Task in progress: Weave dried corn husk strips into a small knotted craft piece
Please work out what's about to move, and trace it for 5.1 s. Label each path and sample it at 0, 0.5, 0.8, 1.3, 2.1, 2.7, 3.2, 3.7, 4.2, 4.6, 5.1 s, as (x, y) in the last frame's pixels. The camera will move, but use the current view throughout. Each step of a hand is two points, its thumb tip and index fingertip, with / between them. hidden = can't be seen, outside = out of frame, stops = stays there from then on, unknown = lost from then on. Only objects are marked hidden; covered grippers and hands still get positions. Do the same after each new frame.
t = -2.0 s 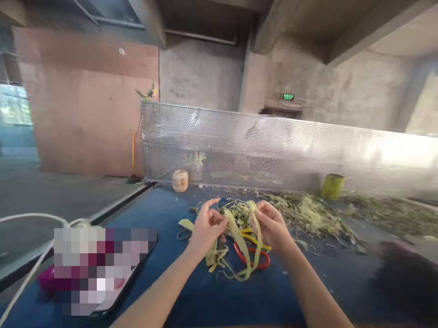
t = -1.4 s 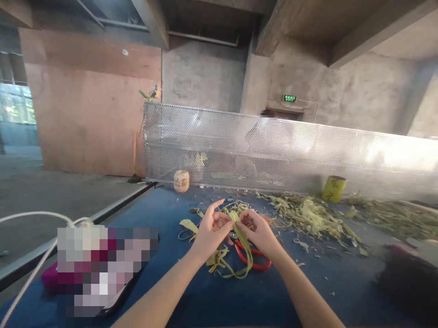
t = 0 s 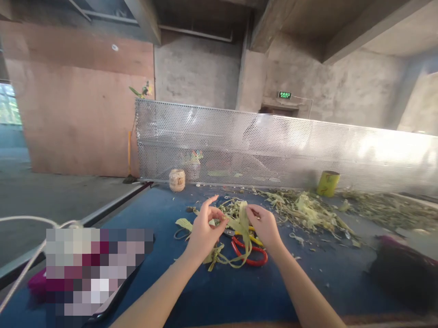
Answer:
pale green corn husk strips: (243, 225) (235, 235) (232, 234) (232, 234) (233, 233) (233, 238) (233, 236) (229, 237) (237, 230) (230, 223) (232, 220)
left hand: (226, 218)/(218, 196) (231, 223)/(223, 196) (230, 221)/(220, 198) (230, 221)/(214, 194) (232, 220)/(212, 194) (230, 222)/(217, 194) (230, 221)/(219, 194) (228, 217)/(218, 194) (234, 223)/(216, 195) (229, 215)/(214, 196) (232, 221)/(216, 197)
right hand: (246, 209)/(243, 213) (235, 220)/(237, 224) (233, 221)/(241, 229) (233, 222)/(239, 233) (235, 223)/(244, 233) (235, 224)/(244, 231) (235, 219)/(236, 228) (237, 226)/(242, 236) (243, 212)/(243, 218) (234, 221)/(235, 223) (237, 218)/(238, 219)

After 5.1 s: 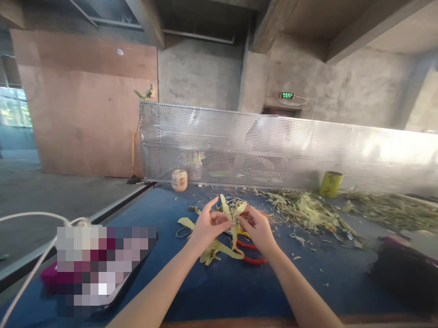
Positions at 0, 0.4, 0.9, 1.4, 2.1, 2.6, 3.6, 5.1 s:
pale green corn husk strips: (232, 220) (229, 220) (230, 221) (230, 224) (225, 223) (224, 225) (189, 200) (218, 204)
left hand: (232, 220)/(218, 197) (227, 212)/(215, 199) (229, 214)/(216, 197) (220, 207)/(206, 197) (221, 207)/(210, 196) (216, 206)/(206, 202) (188, 195)/(175, 194) (215, 204)/(204, 186)
right hand: (237, 217)/(238, 218) (240, 221)/(236, 220) (235, 220)/(233, 219) (236, 222)/(232, 219) (236, 219)/(232, 217) (237, 221)/(231, 225) (259, 200)/(261, 205) (216, 193)/(220, 193)

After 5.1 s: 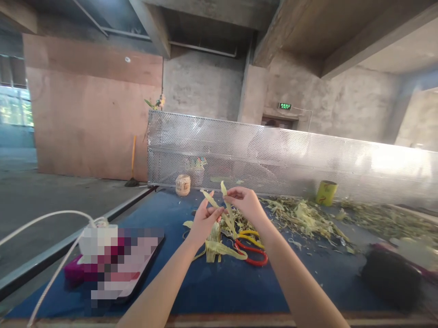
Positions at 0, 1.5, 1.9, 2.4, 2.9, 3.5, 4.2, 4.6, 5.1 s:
pale green corn husk strips: (225, 208) (236, 231) (238, 235) (283, 227) (222, 236) (232, 217) (233, 223) stops
left hand: (223, 208)/(211, 191) (227, 211)/(219, 195) (228, 211)/(221, 194) (218, 231)/(218, 210) (215, 238)/(219, 206) (231, 208)/(217, 189) (233, 214)/(217, 192) (230, 214)/(209, 191) (230, 217)/(210, 191)
right hand: (224, 197)/(227, 197) (231, 220)/(236, 226) (232, 221)/(233, 230) (268, 199)/(269, 207) (221, 241)/(226, 243) (235, 212)/(237, 215) stops

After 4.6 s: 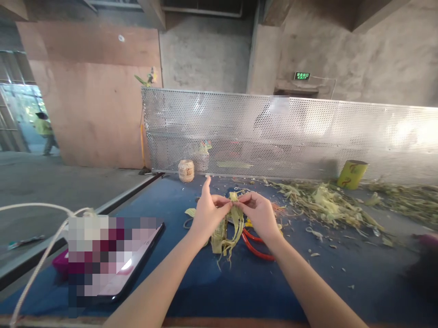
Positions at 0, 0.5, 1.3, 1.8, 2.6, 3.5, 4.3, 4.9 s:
left hand: (233, 203)/(208, 176) (233, 206)/(209, 177) (234, 202)/(214, 175) (232, 199)/(214, 174) (229, 208)/(223, 176) (234, 200)/(221, 182) (228, 197)/(217, 183) (232, 200)/(213, 181)

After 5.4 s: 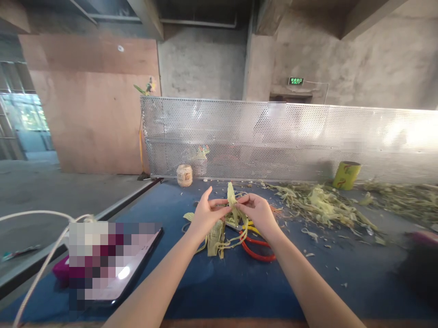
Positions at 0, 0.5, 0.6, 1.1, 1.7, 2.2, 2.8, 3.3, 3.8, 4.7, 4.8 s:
pale green corn husk strips: (233, 206) (231, 205) (230, 205) (234, 204) (227, 208) (228, 203) (217, 205) (165, 181) (244, 189) (221, 196) (221, 196)
left hand: (232, 206)/(210, 186) (230, 205)/(212, 191) (229, 204)/(212, 191) (231, 205)/(212, 190) (223, 201)/(214, 189) (227, 203)/(214, 188) (206, 192)/(201, 183) (154, 177)/(156, 174) (244, 192)/(226, 168) (215, 188)/(195, 176) (217, 188)/(193, 175)
right hand: (234, 205)/(239, 205) (235, 207)/(237, 209) (235, 207)/(237, 209) (236, 203)/(240, 205) (232, 209)/(236, 208) (235, 206)/(237, 207) (232, 219)/(232, 223) (254, 203)/(257, 202) (252, 195)/(260, 193) (222, 200)/(228, 199) (222, 203)/(228, 203)

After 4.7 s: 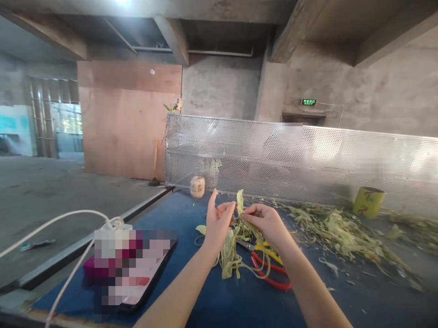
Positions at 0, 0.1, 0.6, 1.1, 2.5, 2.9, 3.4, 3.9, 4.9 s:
pale green corn husk strips: (240, 211) (240, 212) (237, 217) (236, 215) (234, 216) (243, 213) (247, 218) stops
left hand: (235, 203)/(214, 189) (237, 204)/(212, 188) (232, 202)/(210, 192) (232, 200)/(214, 187) (233, 201)/(214, 182) (237, 204)/(216, 184) (246, 209)/(225, 188) (244, 210)/(226, 187) (245, 209)/(231, 187)
right hand: (241, 216)/(246, 216) (241, 219)/(246, 219) (242, 226)/(247, 226) (242, 225)/(245, 227) (237, 230)/(241, 230) (250, 219)/(255, 221) (248, 215)/(249, 216) (246, 217)/(249, 218) (250, 216)/(252, 217)

